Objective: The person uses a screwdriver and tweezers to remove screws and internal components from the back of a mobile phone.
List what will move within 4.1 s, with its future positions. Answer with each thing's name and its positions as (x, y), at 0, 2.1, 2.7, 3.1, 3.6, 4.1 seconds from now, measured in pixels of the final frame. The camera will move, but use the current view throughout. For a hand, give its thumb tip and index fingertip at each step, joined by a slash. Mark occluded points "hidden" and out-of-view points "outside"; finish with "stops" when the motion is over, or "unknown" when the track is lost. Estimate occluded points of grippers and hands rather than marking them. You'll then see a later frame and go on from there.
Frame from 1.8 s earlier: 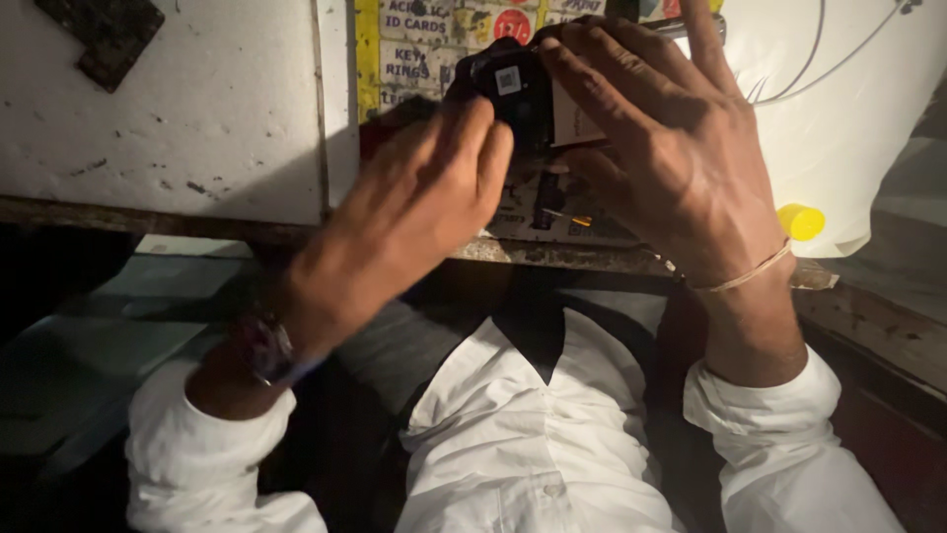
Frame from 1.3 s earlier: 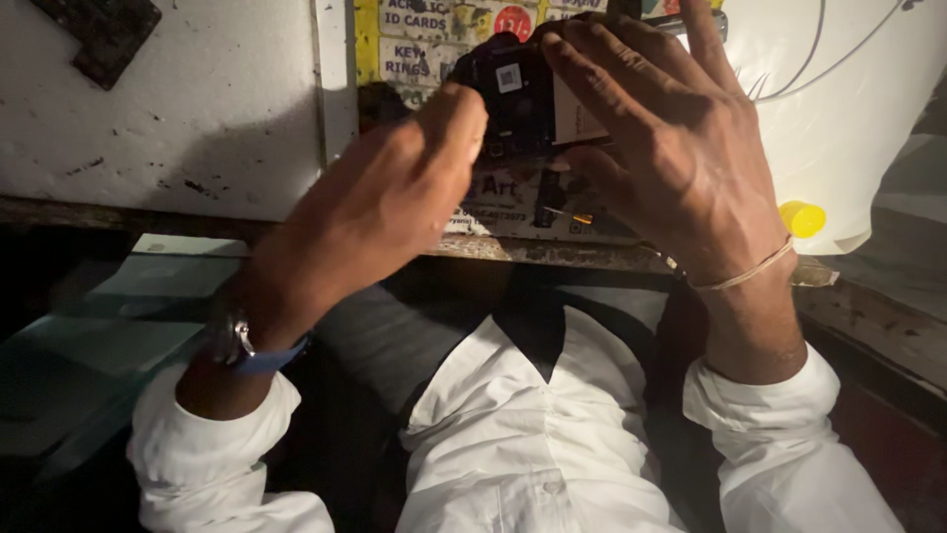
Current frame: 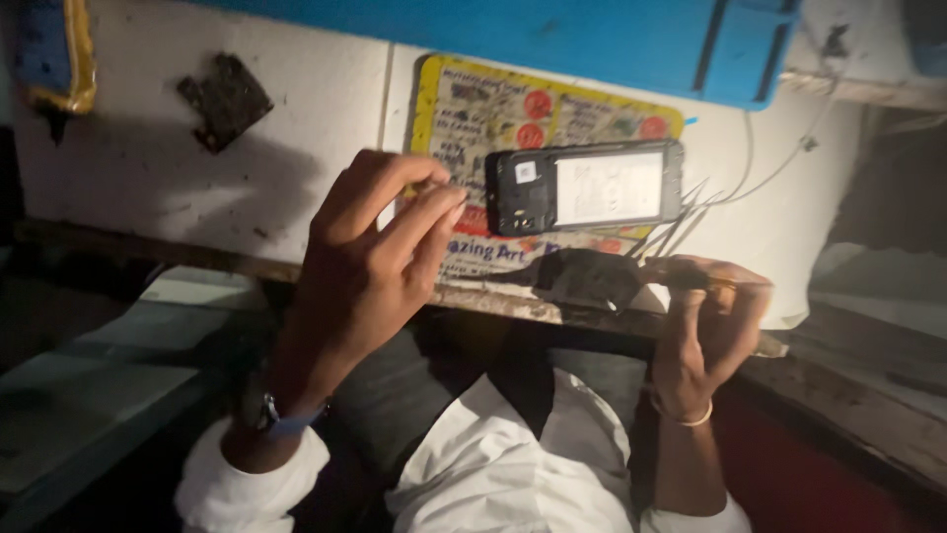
orange and black screwdriver: (695, 277) (729, 331) (677, 319) (622, 267) (610, 278) (608, 275)
left hand: (447, 210)/(452, 189) (625, 27)/(656, 6) (508, 274)/(495, 264) (520, 287)/(498, 275) (497, 278)/(492, 276) (499, 282)/(500, 272)
right hand: (688, 290)/(701, 277) (703, 325)/(737, 307) (649, 325)/(680, 299) (604, 284)/(723, 242) (578, 281)/(698, 274) (584, 285)/(692, 268)

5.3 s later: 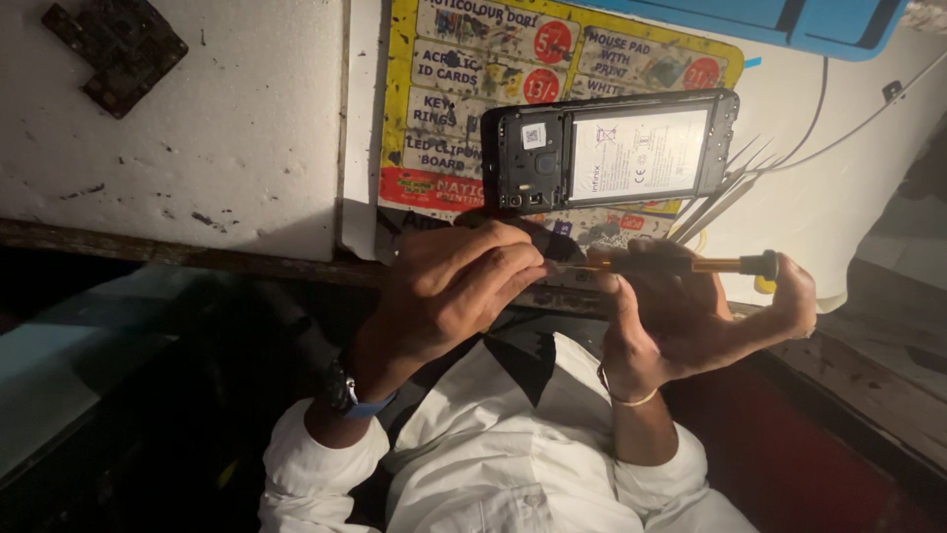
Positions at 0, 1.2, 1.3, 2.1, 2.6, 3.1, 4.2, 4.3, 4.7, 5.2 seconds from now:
black phone with exposed battery: (608, 151) (608, 151) (608, 151) (608, 151) (613, 169) (616, 168) (620, 170) (619, 164) stops
orange and black screwdriver: (666, 264) (662, 263) (658, 262) (666, 259) (666, 247) (663, 250) (649, 239) (639, 231) (648, 240) (635, 226)
left hand: (545, 275)/(531, 254) (530, 263)/(529, 253) (531, 269)/(531, 254) (530, 269)/(535, 246) (534, 241)/(539, 220) (552, 227)/(542, 217) (533, 240)/(525, 224) (536, 228)/(528, 214) (487, 227)/(494, 200) (482, 240)/(483, 195)
right hand: (620, 273)/(719, 255) (614, 279)/(696, 256) (614, 268)/(743, 264) (614, 264)/(776, 263) (608, 216)/(762, 264) (613, 218)/(746, 273) (618, 216)/(685, 231) (623, 217)/(670, 224) (625, 223)/(746, 254) (607, 230)/(796, 215)

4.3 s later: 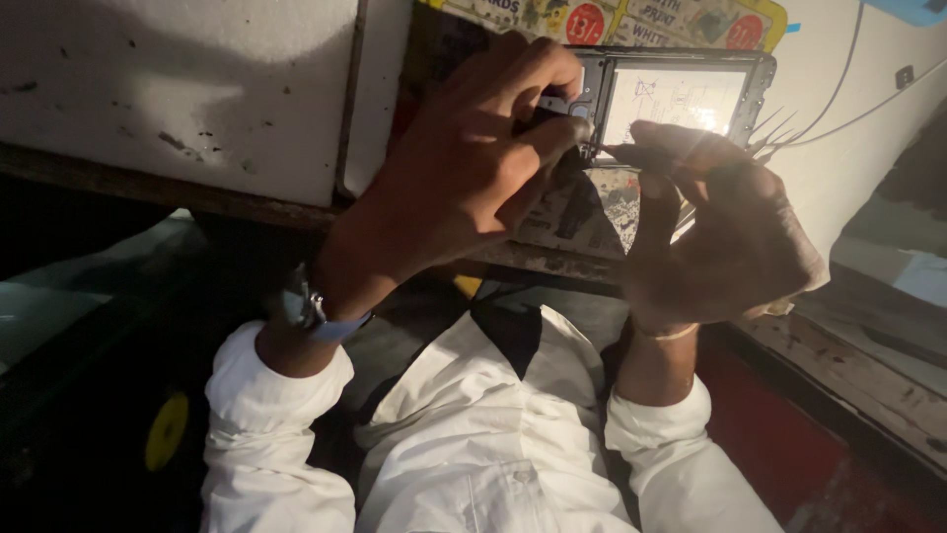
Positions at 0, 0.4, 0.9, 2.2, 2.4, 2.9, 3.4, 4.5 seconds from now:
black phone with exposed battery: (641, 104) (641, 77) stops
orange and black screwdriver: (666, 161) (674, 171) (666, 150) (671, 155) (681, 143) (762, 229) (676, 291) (726, 238)
left hand: (559, 154)/(554, 136) (506, 151)/(520, 117) (496, 170)/(505, 116) (499, 148)/(517, 99) (499, 157)/(515, 100) (502, 141)/(511, 105) (515, 155)/(528, 126) outside
right hand: (647, 150)/(702, 150) (649, 156)/(777, 181) (635, 156)/(840, 133) (632, 157)/(796, 161) (629, 166)/(797, 162) (701, 278)/(853, 236) (632, 277)/(695, 277) (692, 215)/(745, 209)

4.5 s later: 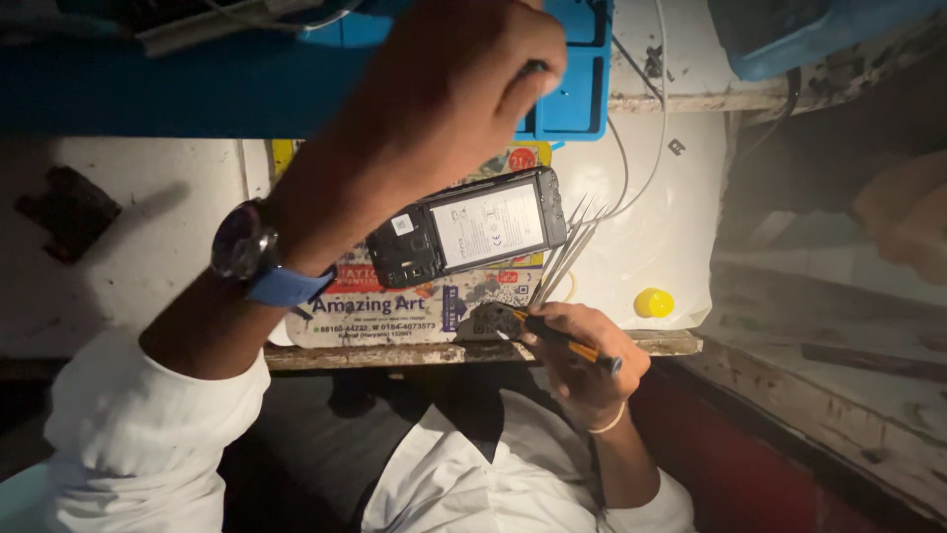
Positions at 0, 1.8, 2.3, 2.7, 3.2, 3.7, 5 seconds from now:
orange and black screwdriver: (559, 339) (558, 327) (556, 332) (562, 333) (527, 313) hidden (393, 269)
left hand: (546, 72)/(529, 80) outside (521, 1)/(501, 11) unknown
right hand: (533, 327)/(558, 315) (522, 314)/(556, 305) (522, 315)/(550, 307) (530, 314)/(557, 304) (502, 303)/(519, 277) (409, 265)/(442, 216) (374, 268)/(432, 260)

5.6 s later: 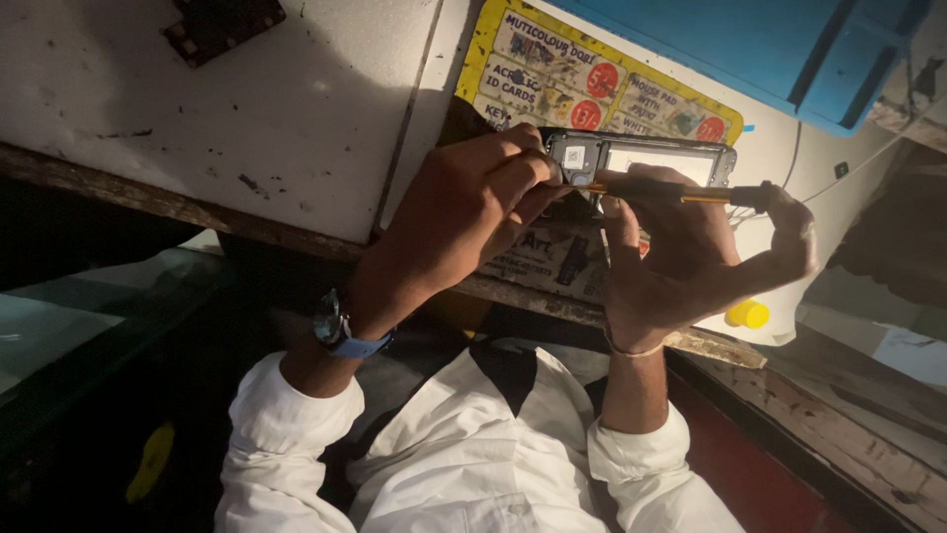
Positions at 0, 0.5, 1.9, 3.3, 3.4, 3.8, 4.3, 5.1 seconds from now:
black phone with exposed battery: (633, 160) (633, 197) (636, 199) (611, 197) (636, 199) (600, 198) (625, 202) (623, 197)
orange and black screwdriver: (666, 192) (641, 175) (606, 176) (609, 171) (605, 178) (613, 156) (612, 170) (614, 146)
left hand: (540, 204)/(548, 171) (522, 185)/(544, 161) (509, 176)/(536, 134) (509, 175)/(543, 123) (512, 172)/(542, 124) (498, 232)/(529, 140) (497, 216)/(518, 140) (496, 213)/(517, 139)
right hand: (621, 182)/(765, 199) (591, 188)/(732, 191) (569, 175)/(687, 173) (578, 170)/(697, 155) (571, 168)/(686, 161) (589, 166)/(706, 145) (585, 173)/(682, 149) (585, 161)/(667, 144)

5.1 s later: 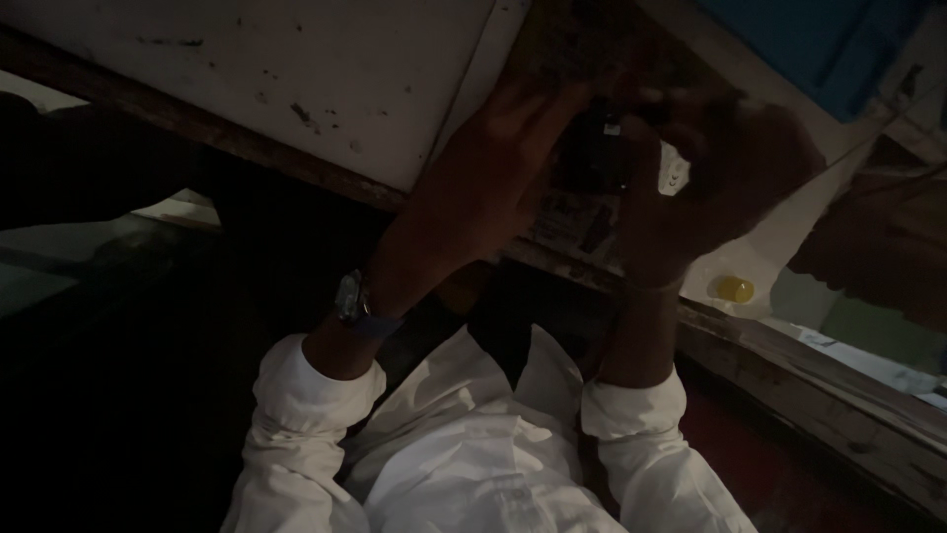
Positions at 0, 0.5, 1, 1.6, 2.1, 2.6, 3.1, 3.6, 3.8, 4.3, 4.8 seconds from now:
black phone with exposed battery: (666, 166) (642, 147) (644, 129) (624, 113) stops
orange and black screwdriver: (681, 106) (685, 90) (728, 82) (770, 242) (794, 240) (784, 236) (787, 236) (802, 239) (795, 231) (761, 216) (726, 201)
left hand: (536, 168)/(577, 88) (576, 134)/(626, 65) (611, 125)/(679, 55) (622, 104)/(674, 67) (800, 196)/(831, 189) outside outside outside outside (887, 101)/(918, 44) (567, 120)/(554, 115)
right hand: (640, 121)/(744, 105) (645, 120)/(739, 81) (684, 95)/(778, 68) (773, 255)/(842, 227) (744, 250)/(866, 236) (735, 246)/(863, 235) (743, 244)/(874, 239) (749, 244)/(890, 250) (747, 238)/(885, 242) (725, 228)/(852, 226) (678, 218)/(800, 196)

